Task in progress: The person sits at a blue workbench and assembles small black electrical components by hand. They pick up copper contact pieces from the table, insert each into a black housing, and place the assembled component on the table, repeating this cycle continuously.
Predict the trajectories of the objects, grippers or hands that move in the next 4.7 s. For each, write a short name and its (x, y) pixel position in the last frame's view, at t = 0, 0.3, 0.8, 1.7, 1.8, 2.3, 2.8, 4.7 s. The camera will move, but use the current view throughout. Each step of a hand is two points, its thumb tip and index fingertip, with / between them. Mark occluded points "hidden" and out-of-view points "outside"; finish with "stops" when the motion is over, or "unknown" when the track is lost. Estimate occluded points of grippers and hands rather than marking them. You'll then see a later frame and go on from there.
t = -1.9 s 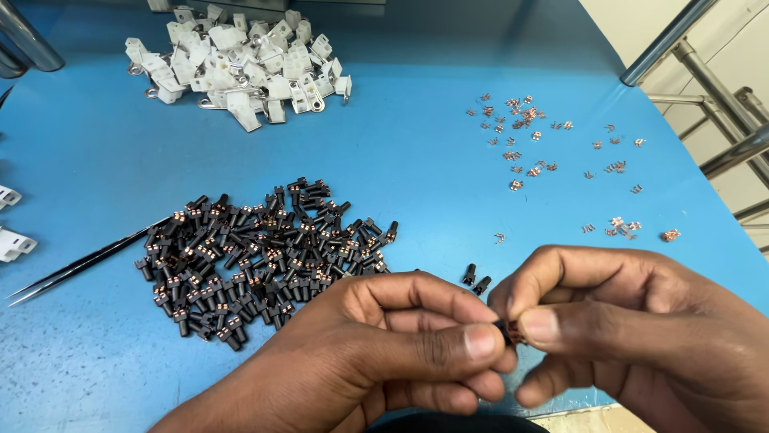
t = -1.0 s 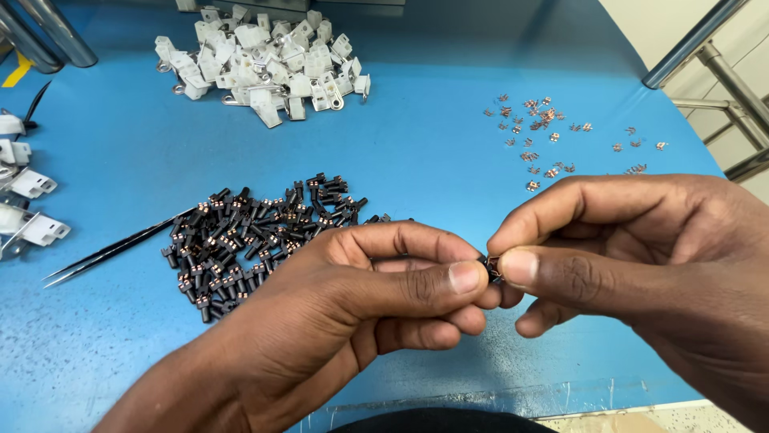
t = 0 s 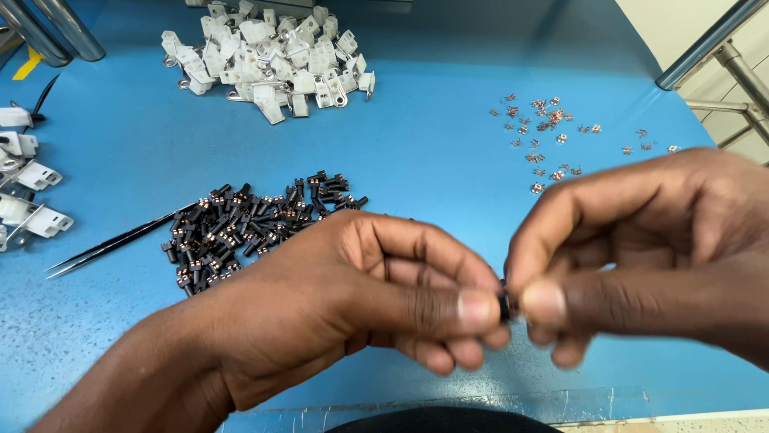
black plastic housing: (505, 306) (494, 299) (481, 231) (521, 287) (520, 282) (452, 261) stops
copper contact piece: (514, 306) (508, 301) (490, 240) (521, 280) (519, 279) hidden hidden hidden
left hand: (470, 314)/(484, 313) (463, 292)/(483, 294) (452, 249)/(462, 251) (417, 293)/(417, 276) (421, 292)/(422, 272) (418, 291)/(410, 275) (411, 294)/(407, 257) unknown
right hand: (553, 301)/(540, 279) (541, 285)/(532, 270) (513, 249)/(485, 227) (531, 290)/(524, 282) (520, 292)/(510, 276) (511, 263)/(506, 253) (504, 245)/(507, 243) (610, 279)/(608, 276)

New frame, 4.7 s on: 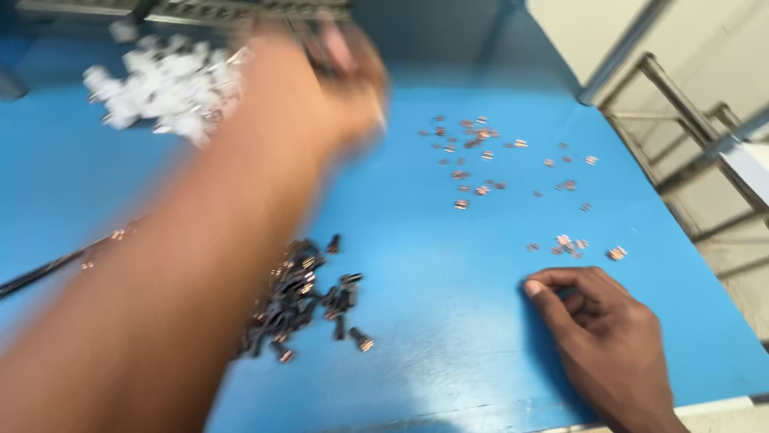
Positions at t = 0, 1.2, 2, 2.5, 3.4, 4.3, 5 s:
copper contact piece: hidden (427, 239) hidden hidden (378, 212) hidden hidden
handful of black housings: hidden (352, 317) (310, 328) (291, 333) (334, 303) (311, 333) (314, 336)
black plastic housing: hidden (422, 241) (436, 271) (416, 254) (371, 215) (339, 279) (356, 278)
copper contact piece: (460, 204) (460, 204) (460, 204) (460, 204) hidden (468, 205) (441, 233)
right hand: (534, 289)/(534, 286) (446, 217)/(416, 241) (457, 258)/(425, 274) (495, 256)/(497, 253) (402, 194)/(368, 219) (486, 214)/(479, 208) (461, 227)/(461, 234)

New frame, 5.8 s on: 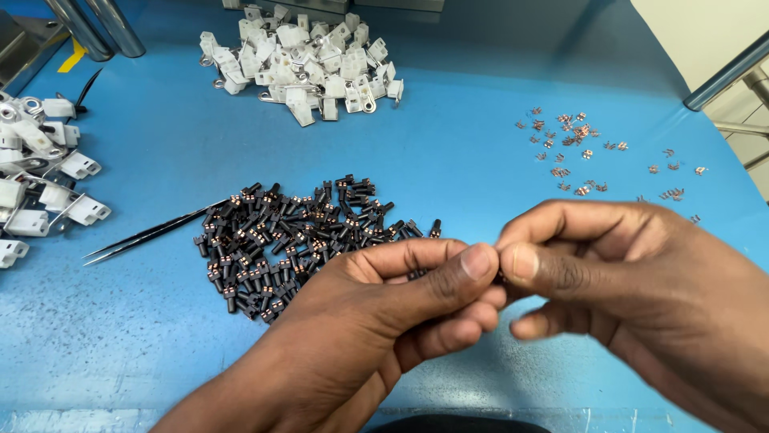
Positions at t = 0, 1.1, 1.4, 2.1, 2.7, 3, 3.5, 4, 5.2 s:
black plastic housing: (499, 275) (502, 257) (502, 252) (504, 297) (504, 325) (558, 299) hidden hidden hidden
copper contact piece: hidden (528, 227) hidden hidden (513, 323) hidden hidden hidden hidden
left hand: (467, 254)/(479, 273) (464, 234)/(478, 250) (472, 243)/(488, 276) (494, 313)/(471, 356) (517, 255)/(496, 330) (437, 279)/(447, 286) (400, 257)/(434, 302) (456, 287)/(466, 292) (521, 269)/(546, 287)
right hand: (521, 243)/(499, 260) (556, 220)/(529, 234) (540, 232)/(513, 241) (534, 321)/(517, 322) (531, 295)/(506, 316) (580, 284)/(549, 282) (659, 282)/(657, 262) (699, 278)/(687, 261) (580, 257)/(552, 260)

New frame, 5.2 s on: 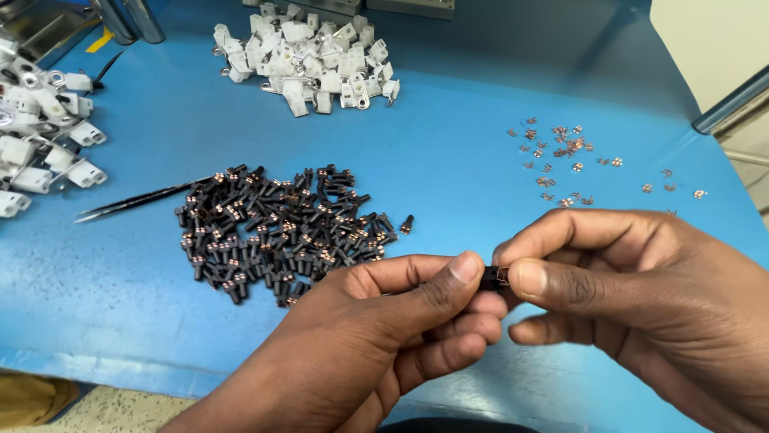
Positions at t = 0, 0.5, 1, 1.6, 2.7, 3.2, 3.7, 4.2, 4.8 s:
black plastic housing: (490, 278) (422, 288) hidden hidden hidden hidden hidden hidden hidden
black plastic housing: hidden hidden hidden (436, 271) (508, 294) hidden hidden hidden hidden
copper contact piece: hidden (578, 286) (578, 286) (576, 288) (504, 298) hidden hidden hidden hidden
black plastic housing: hidden hidden hidden hidden hidden (452, 276) (479, 266) (462, 274) hidden
copper contact piece: hidden (580, 272) (580, 272) (580, 272) (580, 272) (576, 272) (488, 262) hidden hidden
left hand: (461, 262)/(490, 284) (389, 281)/(397, 305) (354, 262)/(374, 291) (417, 247)/(440, 261) (396, 290)/(407, 272) (429, 249)/(451, 282) (454, 237)/(476, 269) (431, 248)/(449, 280) (401, 191)/(408, 218)
right hand: (531, 259)/(509, 262) (444, 278)/(433, 275) (623, 306)/(635, 296) (604, 296)/(592, 294) (530, 306)/(541, 305) (578, 285)/(578, 291) (529, 262)/(505, 265) (492, 276)/(472, 274) (503, 286)/(520, 274)

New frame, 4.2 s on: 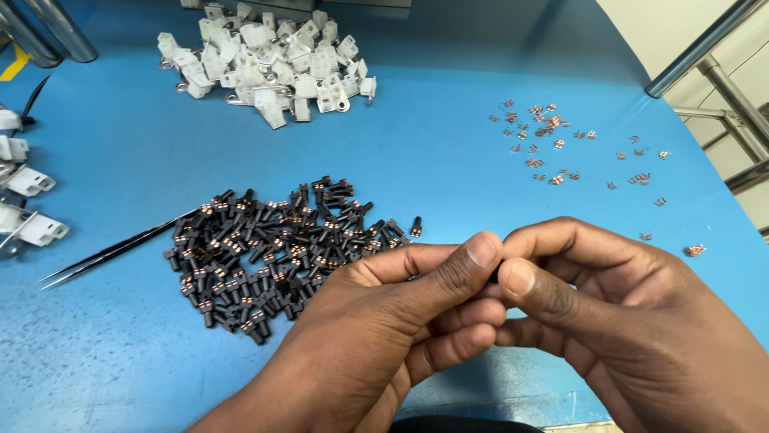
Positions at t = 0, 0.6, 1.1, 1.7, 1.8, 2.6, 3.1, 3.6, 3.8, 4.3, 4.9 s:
handful of black housings: hidden hidden hidden hidden hidden (450, 225) (471, 252) (445, 303) (420, 311) hidden hidden
black plastic housing: hidden hidden hidden hidden hidden hidden hidden (511, 214) (478, 245) (518, 233) (511, 186)
left hand: (465, 253)/(479, 279) (436, 202)/(438, 226) (471, 31)/(451, 33) outside outside (446, 173)/(457, 188) (466, 213)/(469, 239) (452, 241)/(478, 254) (455, 227)/(477, 233) (489, 244)/(500, 240) (483, 211)/(483, 197)
right hand: (529, 270)/(502, 269) (518, 272)/(528, 256) (566, 247)/(581, 237) (568, 255)/(569, 246) (569, 256)/(576, 246) (557, 177)/(525, 188) (522, 226)/(509, 242) (528, 238)/(528, 212) (531, 249)/(518, 227) (580, 256)/(582, 261) (569, 151)/(530, 170)

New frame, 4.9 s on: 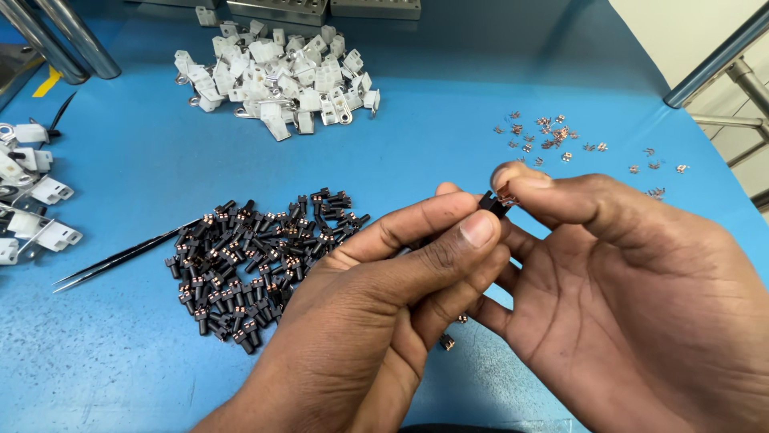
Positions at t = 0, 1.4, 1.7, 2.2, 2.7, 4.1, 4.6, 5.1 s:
handful of black housings: hidden (454, 306) (432, 306) (413, 328) (434, 348) (387, 345) (369, 342) (368, 345)
black plastic housing: hidden hidden hidden (475, 263) (510, 280) (424, 301) (423, 289) (427, 285)
copper contact piece: hidden hidden hidden (519, 254) (517, 277) hidden hidden hidden
left hand: (463, 230)/(470, 215) (454, 266)/(474, 272) (439, 260)/(454, 269) (442, 258)/(474, 275) (473, 274)/(494, 296) (414, 265)/(435, 297) (400, 271)/(423, 289) (396, 273)/(418, 285)
right hand: (546, 173)/(508, 191) (599, 268)/(581, 263) (566, 255)/(545, 248) (551, 247)/(512, 249) (545, 269)/(496, 265) (549, 263)/(547, 254) (540, 267)/(538, 254) (470, 285)/(472, 277)

